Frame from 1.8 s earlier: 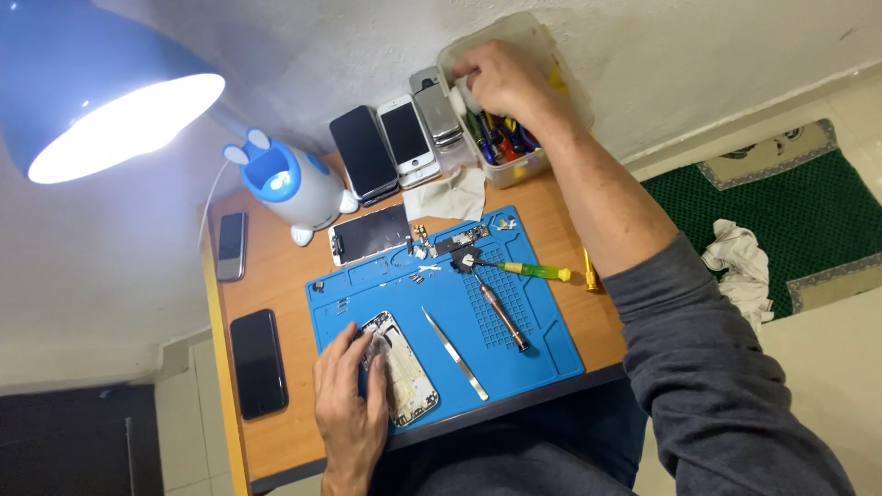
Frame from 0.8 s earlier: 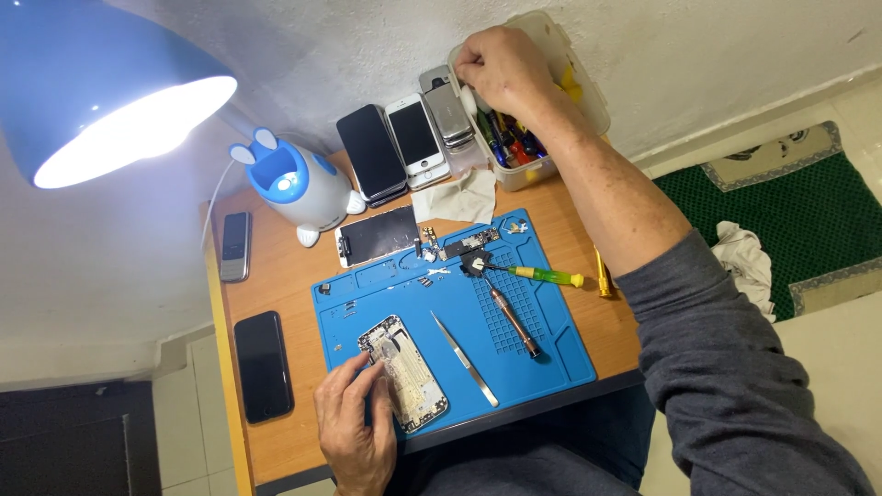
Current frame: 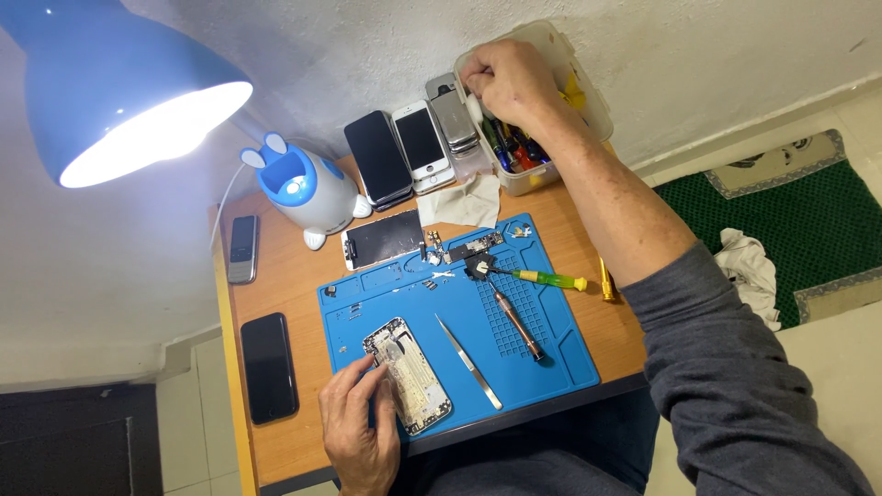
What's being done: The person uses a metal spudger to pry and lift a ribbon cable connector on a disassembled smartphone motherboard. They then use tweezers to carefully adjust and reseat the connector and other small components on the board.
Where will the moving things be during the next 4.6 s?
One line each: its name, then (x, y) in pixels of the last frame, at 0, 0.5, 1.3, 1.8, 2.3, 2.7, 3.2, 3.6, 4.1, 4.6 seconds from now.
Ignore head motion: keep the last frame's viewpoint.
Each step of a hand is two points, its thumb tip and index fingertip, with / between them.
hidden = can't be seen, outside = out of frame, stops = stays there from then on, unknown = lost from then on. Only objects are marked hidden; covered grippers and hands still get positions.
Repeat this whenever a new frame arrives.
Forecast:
right hand: (466, 77)/(462, 82) (466, 74)/(465, 83) (502, 79)/(490, 92) (479, 77)/(480, 96) (477, 73)/(481, 88) (474, 75)/(474, 86) (478, 75)/(474, 89) (478, 76)/(477, 88) (478, 75)/(474, 84) (465, 75)/(464, 82)

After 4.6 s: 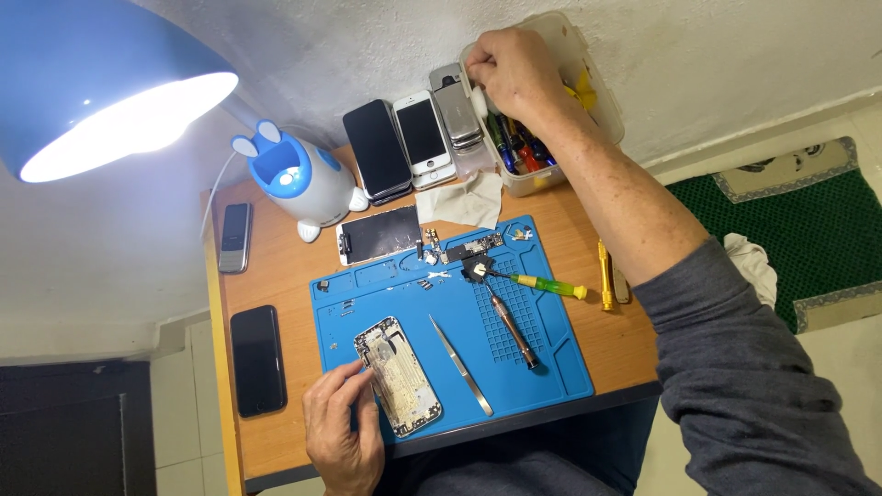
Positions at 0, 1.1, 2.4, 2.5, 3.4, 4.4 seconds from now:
open silver phone housing: (397, 376) (397, 376) (397, 376) (397, 376) (388, 371) (357, 379)
small piece of clear tape: hidden hidden (412, 345) (418, 346) (430, 372) (376, 375)
left hand: (368, 386)/(367, 371) (368, 390)/(368, 374) (357, 350)/(346, 346) (360, 369)/(348, 365) (383, 394)/(387, 399) (370, 384)/(375, 382)
right hand: (468, 67)/(466, 74) (499, 70)/(489, 66) (422, 346)/(416, 349) (430, 347)/(423, 350) (440, 371)/(432, 375) (388, 374)/(382, 383)

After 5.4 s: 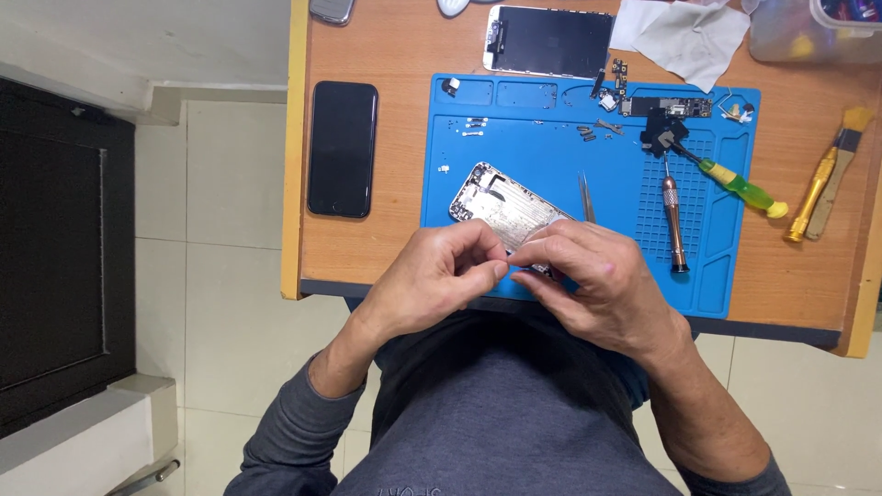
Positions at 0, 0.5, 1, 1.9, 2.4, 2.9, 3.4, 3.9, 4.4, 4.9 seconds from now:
open silver phone housing: (513, 218) (523, 219) (525, 223) (502, 217) (484, 214) (487, 216) (497, 216) (514, 217) stops
small piece of clear tape: (509, 259) (533, 214) (528, 208) (500, 191) (481, 186) (485, 186) (496, 187) (512, 200) (501, 215) (515, 220)
left hand: (502, 268)/(501, 267) (461, 188)/(467, 190) (490, 189)/(480, 193) (473, 181)/(473, 181) (469, 180)/(471, 178) (470, 180)/(470, 177) (471, 180)/(473, 179) (467, 202)/(476, 198) (478, 217)/(491, 218) (458, 207)/(472, 210)
right hand: (512, 268)/(507, 260) (539, 212)/(540, 216) (534, 207)/(540, 212) (509, 196)/(511, 194) (491, 192)/(493, 192) (491, 190)/(498, 189) (503, 192)/(508, 192) (519, 200)/(521, 200) (508, 217)/(514, 221) (576, 232)/(587, 213)

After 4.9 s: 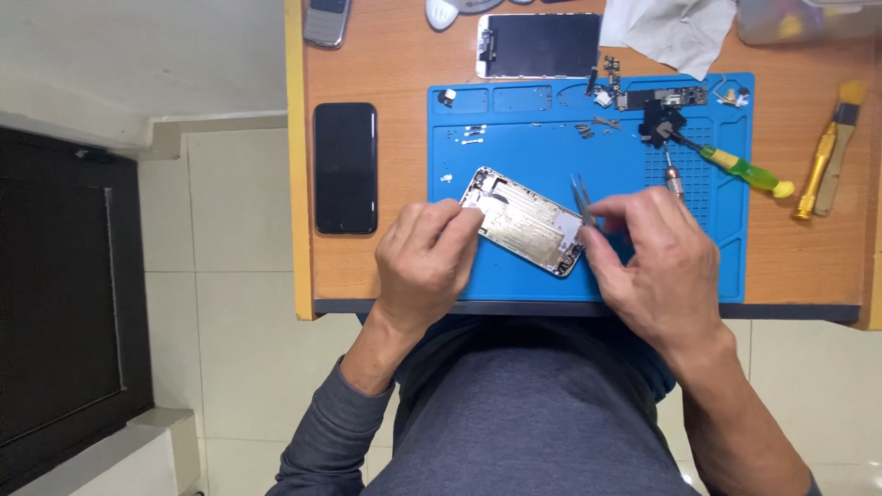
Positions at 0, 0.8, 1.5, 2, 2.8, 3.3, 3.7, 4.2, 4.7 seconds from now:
metal tweezers: (586, 209) (583, 166) stops
small piece of clear tape: (522, 222) (546, 228) (544, 214) (542, 210) (522, 203) (545, 214) (564, 218) hidden hidden
left hand: (465, 215)/(479, 216) (501, 230)/(499, 223) (481, 204)/(488, 194) (477, 199)/(473, 193) (495, 196)/(484, 179) (511, 193)/(484, 185) (491, 212)/(477, 206) (490, 231)/(474, 220) (485, 227)/(477, 224)
right hand: (583, 229)/(593, 208) (555, 245)/(555, 224) (553, 214)/(553, 214) (555, 203)/(557, 205) (534, 188)/(533, 194) (554, 214)/(558, 216) (576, 217)/(575, 222) (573, 208)/(568, 214) (549, 198)/(552, 202)

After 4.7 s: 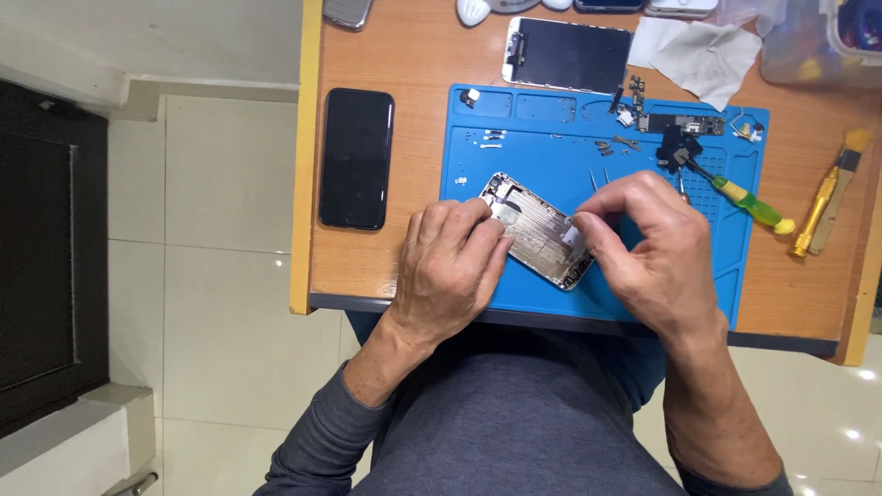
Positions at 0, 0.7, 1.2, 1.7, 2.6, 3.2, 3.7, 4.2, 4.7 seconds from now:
metal tweezers: (599, 179) (599, 179) (599, 179) (623, 230) (592, 275) (567, 235) (549, 226) (544, 238) (548, 242)
left hand: (507, 237)/(498, 232) (518, 228)/(511, 228) (510, 232)/(501, 225) (508, 250)/(497, 237) (525, 264)/(523, 241) (504, 237)/(486, 220) (506, 240)/(487, 228) (499, 232)/(483, 223) (490, 205)/(498, 208)
right hand: (577, 214)/(580, 218) (559, 205)/(576, 191) (611, 245)/(636, 246) (618, 249)/(634, 243) (605, 300)/(605, 299) (564, 246)/(575, 245) (542, 225)/(551, 226) (540, 235)/(546, 239) (539, 240)/(550, 242)

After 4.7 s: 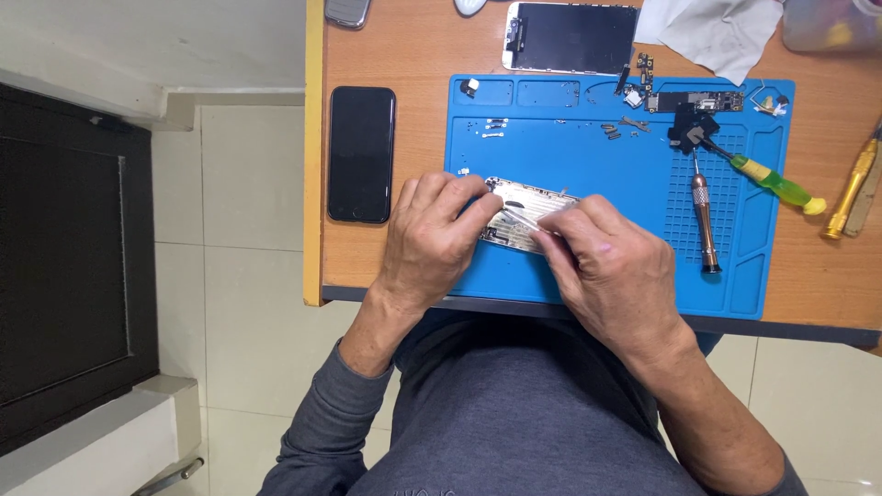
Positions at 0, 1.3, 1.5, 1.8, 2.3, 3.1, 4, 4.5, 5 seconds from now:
open silver phone housing: (533, 220) (537, 222) (535, 222) (531, 225) (499, 230) (513, 226) (522, 232) stops
small piece of clear tape: (562, 192) (564, 190) (559, 191) (554, 190) (493, 200) (509, 194) (502, 191) (504, 193) (510, 200)
left hand: (486, 196)/(494, 198) (479, 196)/(479, 192) (480, 197)/(478, 191) (475, 195)/(477, 193) (471, 194)/(475, 191) (473, 197)/(481, 201) (498, 198)/(501, 191) (498, 196)/(498, 193) (503, 197)/(498, 200)
right hand: (537, 229)/(549, 231) (572, 195)/(574, 183) (568, 190)/(572, 191) (572, 187)/(572, 190) (508, 199)/(513, 205) (526, 197)/(524, 189) (532, 201)/(519, 184) (527, 208)/(514, 190) (526, 208)/(521, 197)

